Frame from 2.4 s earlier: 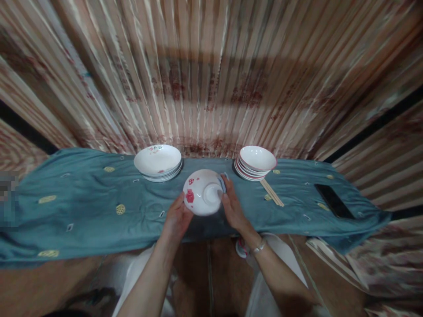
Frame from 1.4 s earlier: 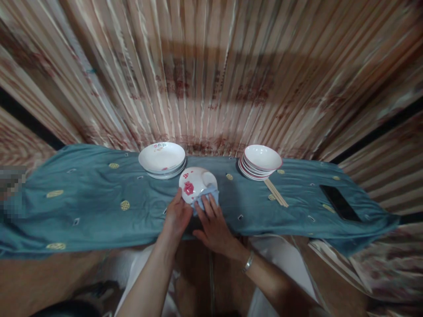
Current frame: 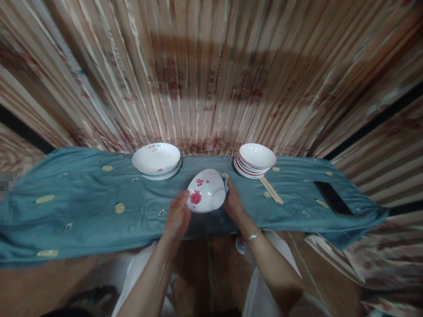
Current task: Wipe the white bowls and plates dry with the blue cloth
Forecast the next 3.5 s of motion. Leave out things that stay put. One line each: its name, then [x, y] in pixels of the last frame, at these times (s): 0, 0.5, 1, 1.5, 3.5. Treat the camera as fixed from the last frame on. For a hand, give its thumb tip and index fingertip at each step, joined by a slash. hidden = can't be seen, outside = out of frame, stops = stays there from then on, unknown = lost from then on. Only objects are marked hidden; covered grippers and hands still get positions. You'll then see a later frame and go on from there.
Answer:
white bowl with red flowers: [206, 191] [201, 189] [215, 197] [245, 198] [259, 152]
blue cloth: [226, 183] [201, 215] [232, 219] [270, 224] [271, 170]
left hand: [192, 191]/[194, 192] [189, 188]/[190, 192] [210, 193]/[209, 201] [260, 216]/[260, 218] [251, 164]/[243, 151]
right hand: [227, 179]/[215, 175] [205, 196]/[193, 196] [231, 197]/[225, 208] [266, 203]/[261, 203] [268, 158]/[267, 157]

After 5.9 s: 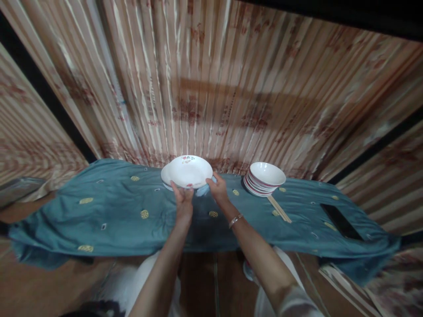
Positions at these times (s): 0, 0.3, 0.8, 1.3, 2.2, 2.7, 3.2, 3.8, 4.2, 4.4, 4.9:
blue cloth: [205, 188] [228, 205] [240, 205] [229, 210] [214, 226] [230, 217] [215, 200] [219, 234] [231, 223] [229, 212] [214, 208]
white plate with floral print: [190, 172] [205, 190] [228, 219] stops
left hand: [192, 187]/[171, 183] [205, 205]/[180, 198] [220, 227]/[201, 214] [219, 227]/[206, 214] stops
right hand: [207, 179]/[206, 173] [221, 202]/[220, 195] [239, 213]/[239, 201] [233, 216]/[227, 216] [217, 230]/[215, 234] [235, 221]/[232, 222] [215, 207]/[212, 206] [224, 239]/[221, 241] [235, 227]/[233, 229] [233, 218]/[228, 218] [217, 214]/[210, 209]

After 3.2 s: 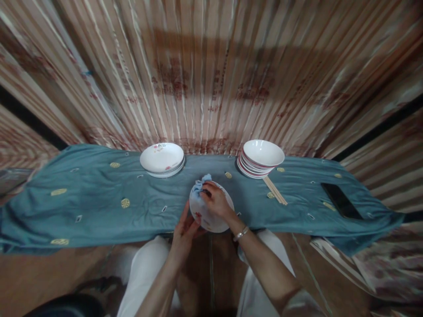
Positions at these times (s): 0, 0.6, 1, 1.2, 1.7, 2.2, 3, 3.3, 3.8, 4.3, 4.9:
blue cloth: [201, 186] [204, 222] [220, 209] [218, 197] [199, 194] [198, 196] [223, 195] [217, 214] [202, 201] [221, 201] [201, 217]
left hand: [201, 218]/[190, 201] [199, 218]/[189, 202] [201, 217]/[189, 200] [200, 218]/[189, 200] [200, 218]/[190, 200] [202, 218]/[192, 199] [203, 219]/[191, 200] [203, 217]/[191, 199] [204, 219]/[190, 200] [202, 219]/[190, 199] [192, 214]/[193, 201]
right hand: [201, 194]/[198, 192] [209, 227]/[206, 230] [224, 213]/[222, 214] [222, 203]/[218, 203] [203, 200]/[196, 196] [199, 202]/[192, 197] [225, 204]/[220, 202] [223, 217]/[218, 217] [206, 209]/[200, 203] [225, 207]/[221, 206] [203, 218]/[197, 218]

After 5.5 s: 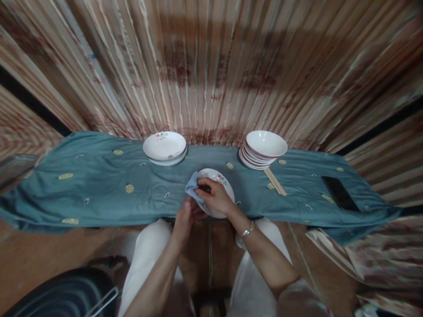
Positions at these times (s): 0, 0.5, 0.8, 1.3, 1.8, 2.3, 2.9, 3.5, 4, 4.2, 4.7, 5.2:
blue cloth: [194, 187] [206, 216] [219, 219] [226, 186] [217, 167] [195, 171] [199, 186] [221, 177] [213, 208] [205, 206] [206, 180] [217, 186]
left hand: [189, 200]/[197, 190] [195, 202]/[192, 189] [202, 203]/[192, 187] [203, 203]/[192, 187] [204, 204]/[193, 187] [202, 204]/[192, 187] [203, 204]/[193, 187] [204, 204]/[193, 187] [203, 203]/[192, 187] [203, 203]/[193, 187] [206, 206]/[196, 186] [205, 206]/[196, 187]
right hand: [195, 191]/[194, 188] [208, 218]/[204, 212] [220, 219]/[216, 218] [230, 193]/[226, 191] [217, 175]/[213, 168] [201, 185]/[192, 176] [200, 191]/[195, 189] [222, 187]/[217, 185] [220, 213]/[216, 213] [211, 211]/[204, 208] [208, 186]/[203, 178] [219, 200]/[212, 189]

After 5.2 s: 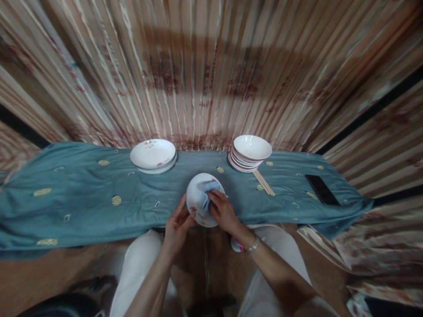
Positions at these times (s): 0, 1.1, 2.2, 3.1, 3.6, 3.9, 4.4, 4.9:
blue cloth: [208, 192] [216, 187] [198, 209] [208, 212] [197, 203] [196, 188] [208, 178] [211, 179]
right hand: [211, 206]/[204, 195] [218, 195]/[212, 189] [198, 223]/[193, 218] [214, 217]/[206, 216] [203, 213]/[189, 203] [200, 201]/[193, 182] [212, 182]/[208, 173] [215, 182]/[213, 177]

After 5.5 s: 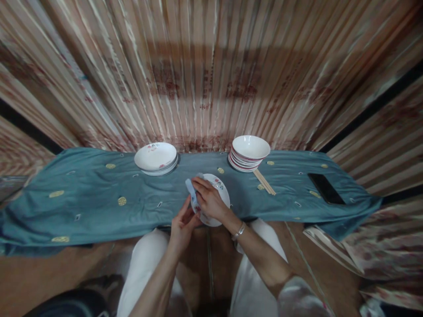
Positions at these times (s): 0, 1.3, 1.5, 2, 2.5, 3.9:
blue cloth: [192, 192] [218, 191] [213, 185] [202, 210] [217, 207] [189, 189]
white plate with floral print: [210, 200] [212, 198] [211, 198] [209, 198] [211, 199] [200, 183]
left hand: [201, 213]/[191, 195] [202, 209]/[192, 193] [202, 210]/[192, 193] [195, 210]/[187, 196] [203, 213]/[195, 196] [187, 196]/[187, 192]
right hand: [198, 193]/[187, 184] [220, 194]/[218, 194] [213, 191]/[209, 185] [203, 226]/[198, 216] [217, 217]/[216, 214] [185, 206]/[183, 184]

